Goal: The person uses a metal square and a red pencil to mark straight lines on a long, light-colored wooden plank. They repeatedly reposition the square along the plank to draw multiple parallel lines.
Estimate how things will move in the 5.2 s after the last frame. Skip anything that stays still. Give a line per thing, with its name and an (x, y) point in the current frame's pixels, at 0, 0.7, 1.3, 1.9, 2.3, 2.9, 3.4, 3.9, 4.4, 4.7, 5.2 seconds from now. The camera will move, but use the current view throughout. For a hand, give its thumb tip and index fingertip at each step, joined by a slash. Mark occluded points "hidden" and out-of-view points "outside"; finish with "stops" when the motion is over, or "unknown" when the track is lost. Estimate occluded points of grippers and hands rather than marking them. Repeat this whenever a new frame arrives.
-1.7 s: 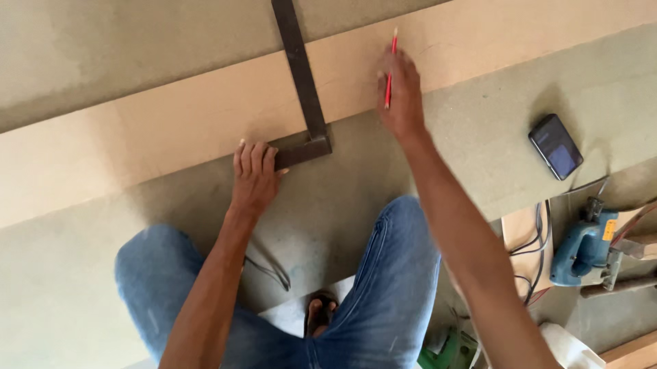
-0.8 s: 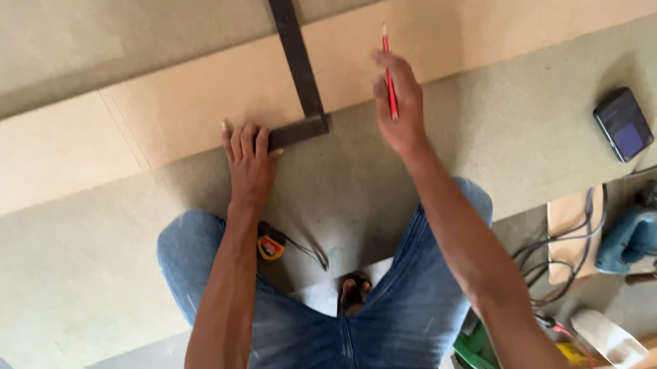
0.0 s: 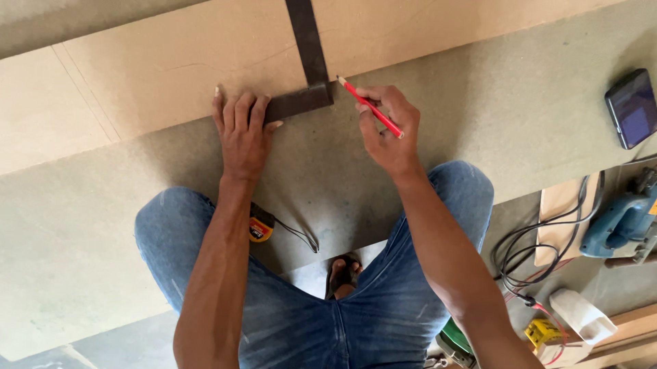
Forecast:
red pencil: (371, 107) (363, 108) (349, 97) (354, 101) (335, 22) (357, 109) (377, 94) (365, 105) (363, 106) (362, 105) (362, 111)
right hand: (366, 105)/(362, 93) (362, 110)/(356, 91) (350, 103)/(343, 83) (355, 105)/(346, 86) (336, 28)/(326, 3) (351, 108)/(342, 94) (380, 96)/(372, 80) (366, 107)/(356, 90) (362, 107)/(354, 90) stops

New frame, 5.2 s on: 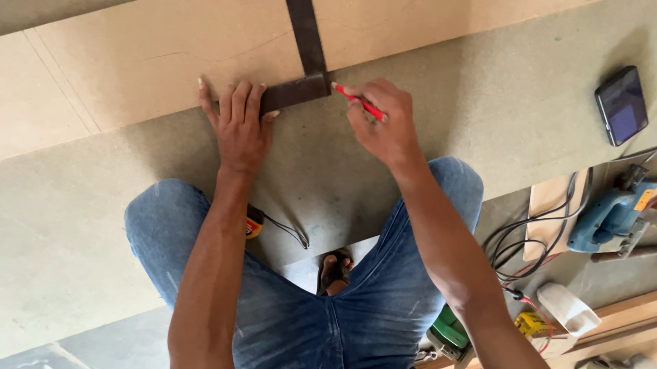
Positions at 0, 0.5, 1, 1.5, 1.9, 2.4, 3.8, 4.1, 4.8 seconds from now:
dark metal try square: (306, 33) (308, 31) (304, 20) (306, 26) (303, 21) (212, 38) (317, 33) (317, 32) (317, 38)
red pencil: (360, 103) (358, 94) (335, 2) (412, 30) outside outside (381, 90) (374, 91) (369, 88)
long light wooden plank with a rounded end: (316, 28) (316, 28) (316, 28) (316, 28) (313, 10) (298, 43) (259, 39) stops
left hand: (275, 112)/(260, 85) (278, 109)/(261, 85) (276, 106)/(260, 80) (278, 109)/(262, 83) (281, 122)/(270, 93) (215, 141)/(189, 121) (287, 114)/(272, 89) stops
right hand: (357, 96)/(349, 83) (355, 96)/(349, 77) (335, 7)/outside (397, 36)/(395, 11) outside (261, 43)/(268, 4) (385, 91)/(377, 75) (378, 92)/(369, 78) (372, 88)/(363, 73)

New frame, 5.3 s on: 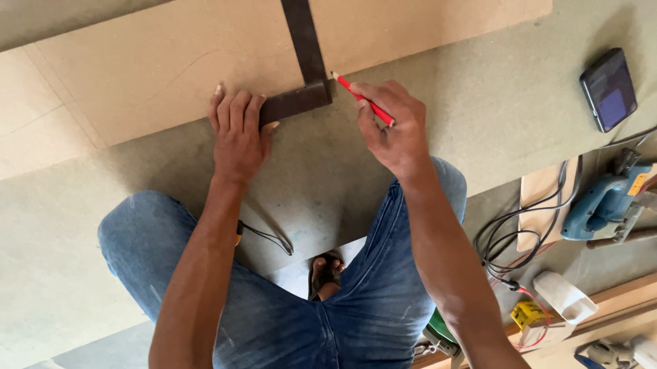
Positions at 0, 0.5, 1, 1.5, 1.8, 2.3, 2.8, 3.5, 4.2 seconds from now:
red pencil: (362, 98) (347, 64) (345, 44) (394, 85) (388, 81) (377, 89) (366, 96) (368, 104) (356, 70)
right hand: (366, 102)/(358, 87) (349, 71)/(341, 48) (347, 48)/(338, 30) (397, 88)/(389, 69) (392, 86)/(383, 66) (382, 92)/(372, 74) (369, 98)/(358, 83) (371, 108)/(361, 89) (358, 74)/(350, 55)

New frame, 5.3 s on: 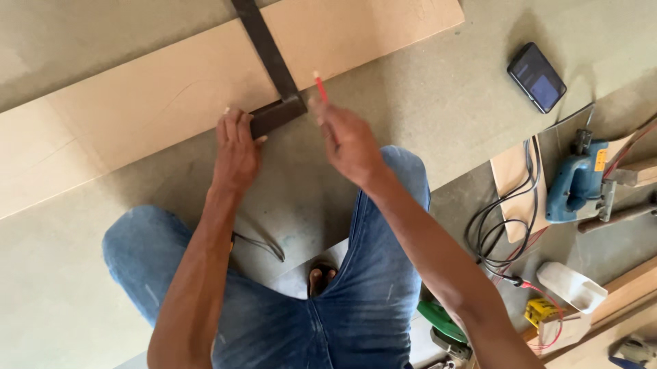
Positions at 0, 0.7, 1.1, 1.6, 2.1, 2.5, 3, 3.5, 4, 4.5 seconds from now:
dark metal try square: (271, 57) (359, 203) (350, 216) (350, 216) (350, 216) (350, 216) (350, 216) (348, 208) (345, 257) (276, 211)
red pencil: (325, 100) (292, 148) (304, 131) (324, 136) (327, 110) (329, 118) (354, 141) (337, 187) (403, 224) (313, 174)
long light wooden plank with a rounded end: (205, 84) (205, 84) (205, 84) (205, 84) (205, 84) (203, 99) (215, 154) (193, 201) (164, 208) (151, 242)
left hand: (262, 137)/(248, 112) (264, 197)/(252, 169) (262, 189)/(255, 167) (256, 172)/(244, 146) (234, 135)/(184, 53) (235, 134)/(178, 47) (231, 138)/(195, 112) (198, 166)/(181, 161) (190, 167)/(176, 159) (225, 170)/(190, 124)
right hand: (324, 122)/(313, 98) (294, 188)/(303, 163) (295, 169)/(301, 153) (328, 151)/(330, 141) (333, 119)/(331, 109) (331, 127)/(333, 123) (354, 145)/(354, 138) (349, 180)/(341, 175) (380, 213)/(389, 218) (295, 171)/(292, 188)

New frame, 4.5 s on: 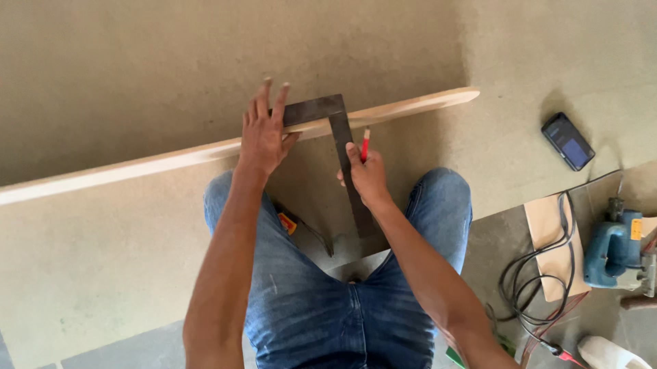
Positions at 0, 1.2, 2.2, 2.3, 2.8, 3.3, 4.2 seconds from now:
red pencil: (364, 149) (380, 147) (365, 140) (366, 140) (370, 141) (366, 140) (364, 146)
long light wooden plank with a rounded end: (251, 144) (296, 109) (300, 108) (300, 107) (301, 107) (299, 108) (295, 106)
left hand: (295, 134)/(284, 85) (300, 124)/(288, 100) (302, 124)/(286, 102) stops
right hand: (351, 143)/(345, 160) (369, 139)/(363, 127) (361, 137)/(355, 118) (360, 137)/(354, 118) (366, 138)/(358, 120) (361, 138)/(354, 119) (361, 144)/(352, 127)

